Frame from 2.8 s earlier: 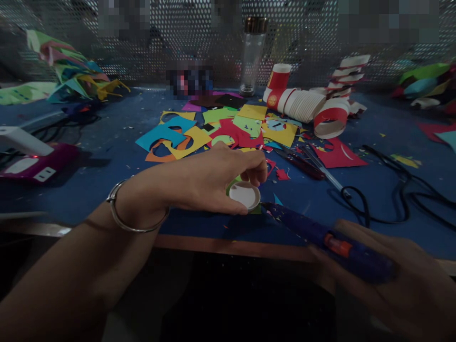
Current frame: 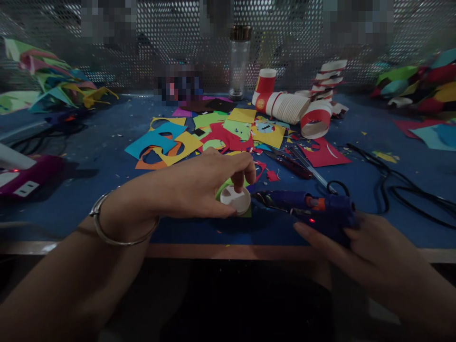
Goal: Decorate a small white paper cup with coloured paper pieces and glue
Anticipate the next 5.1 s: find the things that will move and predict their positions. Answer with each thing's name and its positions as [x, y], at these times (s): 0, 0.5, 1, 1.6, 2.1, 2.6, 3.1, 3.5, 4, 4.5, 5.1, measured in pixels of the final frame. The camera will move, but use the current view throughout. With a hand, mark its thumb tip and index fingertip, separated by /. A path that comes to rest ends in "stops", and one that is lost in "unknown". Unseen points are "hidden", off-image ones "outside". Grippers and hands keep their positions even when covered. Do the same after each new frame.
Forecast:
small white paper cup: [235, 199] [236, 199] [236, 199] [235, 199] [235, 199] [236, 200] [232, 191] [228, 179] [232, 173] [239, 161] [252, 141]
green paper sheet: [226, 188] [226, 188] [225, 189] [225, 188] [226, 188] [225, 186] [222, 180] [217, 170] [216, 165] [225, 160] [245, 123]
blue hot glue gun: [316, 209] [319, 218] [318, 216] [317, 212] [322, 210] [389, 191] [413, 113] [401, 116] [342, 144] [347, 145] [354, 131]
left hand: [233, 205]/[248, 187] [238, 204]/[249, 187] [236, 205]/[248, 188] [235, 205]/[249, 188] [235, 205]/[247, 188] [236, 210]/[247, 187] [230, 200]/[242, 183] [231, 188]/[238, 169] [233, 181]/[241, 155] [237, 172]/[255, 133] [243, 165]/[288, 141]
right hand: [303, 224]/[296, 239] [306, 230]/[309, 255] [306, 232]/[306, 254] [310, 235]/[286, 237] [306, 223]/[302, 243] [348, 203]/[343, 216] [368, 135]/[403, 166] [368, 136]/[386, 155] [332, 151]/[336, 153] [340, 149]/[334, 148] [259, 161]/[267, 166]

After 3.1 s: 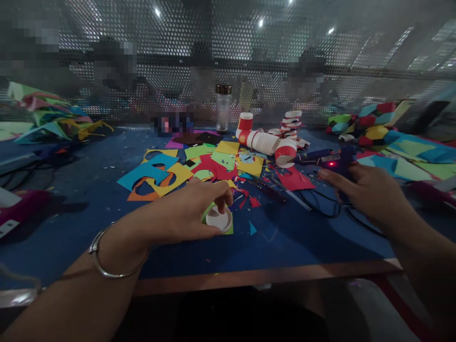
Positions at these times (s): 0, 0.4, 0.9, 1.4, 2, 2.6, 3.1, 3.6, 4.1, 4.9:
small white paper cup: [219, 219] [216, 208] [218, 202] [224, 193] [233, 177] [242, 161] [227, 150] [221, 165] [220, 161] [228, 166]
green paper sheet: [210, 209] [206, 200] [205, 196] [212, 192] [227, 163] [228, 144] [217, 132] [213, 145] [210, 144] [214, 155]
blue hot glue gun: [335, 160] [332, 159] [304, 174] [303, 177] [299, 173] hidden hidden hidden hidden hidden
small dark-handled snips: [271, 192] [271, 192] [271, 192] [271, 192] hidden hidden [262, 181] [270, 180] [264, 172] [261, 177]
left hand: [217, 227]/[227, 210] [218, 216]/[223, 198] [219, 210]/[225, 187] [223, 202]/[235, 171] [227, 196]/[258, 179] [244, 162]/[240, 162] [229, 149]/[228, 154] [225, 163]/[219, 172] [223, 159]/[220, 165] [234, 167]/[229, 168]
right hand: [317, 170]/[343, 193] [318, 169]/[333, 183] [299, 179]/[304, 179] [302, 179]/[299, 177] [239, 193]/[247, 195] [244, 165]/[255, 174] [260, 182]/[266, 185] [263, 182]/[267, 186] [260, 170]/[265, 173] [254, 167]/[246, 170]

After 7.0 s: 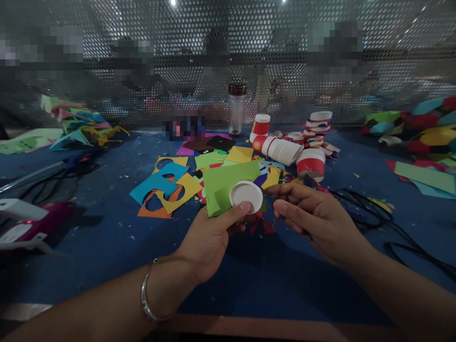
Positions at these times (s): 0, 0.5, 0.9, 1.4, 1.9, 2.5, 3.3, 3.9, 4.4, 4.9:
small white paper cup: [246, 198] [248, 199] [251, 202] [249, 202] [249, 204] [246, 204] [249, 209] [250, 211] [251, 214] [245, 209]
small dark-handled snips: [274, 197] [274, 197] [275, 198] [278, 197] [279, 198] [278, 198] [280, 201] [281, 201] [280, 203] [279, 205]
left hand: [253, 200]/[248, 190] [256, 202]/[249, 191] [259, 202]/[253, 194] [257, 205]/[248, 192] [257, 209]/[249, 195] [253, 210]/[244, 199] [257, 216]/[249, 205] [259, 219]/[254, 203] [260, 221]/[252, 203] [253, 221]/[245, 206]
right hand: [271, 200]/[261, 195] [272, 201]/[264, 198] [272, 202]/[278, 216] [273, 203]/[265, 196] [274, 207]/[271, 204] [276, 205]/[272, 203] [277, 208]/[274, 205] [279, 209]/[273, 204] [277, 211]/[270, 207] [278, 212]/[270, 207]

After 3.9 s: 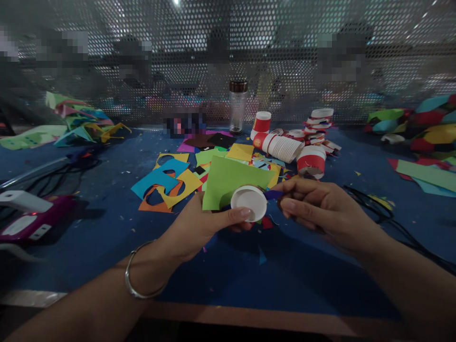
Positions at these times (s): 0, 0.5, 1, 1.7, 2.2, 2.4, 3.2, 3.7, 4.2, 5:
small white paper cup: [249, 204] [250, 207] [244, 203] [244, 205] [246, 209] [245, 209] [252, 219] [253, 222] [250, 211] [248, 207]
green paper sheet: [233, 180] [233, 180] [230, 176] [232, 177] [232, 180] [231, 179] [234, 187] [239, 189] [247, 174] [246, 172]
small dark-handled snips: [279, 195] [279, 197] [278, 199] [279, 200] [278, 203] [279, 203] [280, 210] [277, 212] [281, 205] [278, 203]
left hand: [258, 212]/[253, 197] [258, 214]/[252, 197] [252, 214]/[244, 201] [251, 214]/[238, 193] [253, 219]/[241, 193] [250, 219]/[236, 191] [260, 228]/[255, 200] [261, 229]/[253, 203] [250, 230]/[244, 192] [244, 223]/[233, 208]
right hand: [277, 202]/[272, 198] [276, 204]/[269, 201] [276, 205]/[269, 201] [277, 204]/[268, 200] [275, 207]/[266, 203] [276, 207]/[266, 203] [278, 210]/[267, 209] [276, 212]/[269, 214] [279, 206]/[270, 205] [276, 205]/[268, 202]

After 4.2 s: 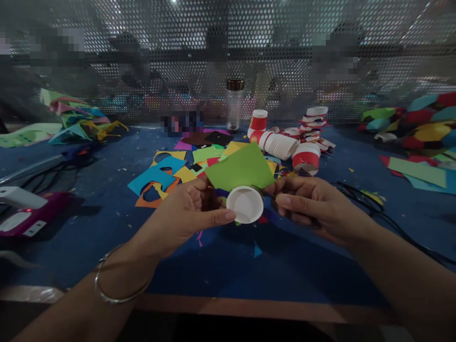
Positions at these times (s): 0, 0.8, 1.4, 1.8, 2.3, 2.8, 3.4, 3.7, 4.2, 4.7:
green paper sheet: [242, 168] [242, 166] [244, 166] [248, 168] [251, 166] [253, 167] [255, 170] [256, 170] [256, 172] [257, 175]
left hand: [244, 222]/[240, 186] [239, 215]/[228, 201] [238, 207]/[232, 200] [241, 214]/[231, 204] [236, 202]/[218, 187] [234, 201]/[217, 190] [234, 196]/[217, 188] [235, 198]/[215, 179] stops

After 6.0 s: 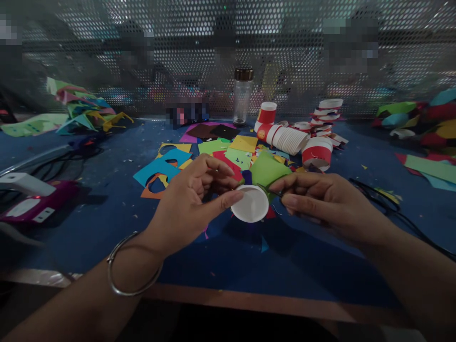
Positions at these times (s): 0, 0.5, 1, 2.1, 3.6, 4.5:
small white paper cup: [250, 203] [247, 197] [251, 200] [244, 198] [256, 223] [255, 221]
green paper sheet: [269, 171] [269, 169] [272, 169] [265, 172] [275, 230] [275, 230]
left hand: [245, 194]/[231, 178] [252, 208]/[243, 182] [255, 209]/[245, 192] [247, 204]/[241, 174] [258, 227]/[262, 218] [257, 223]/[260, 213]
right hand: [276, 198]/[268, 195] [278, 196]/[270, 195] [277, 195]/[270, 196] [275, 195]/[267, 196] [267, 202]/[268, 181] [266, 207]/[266, 181]

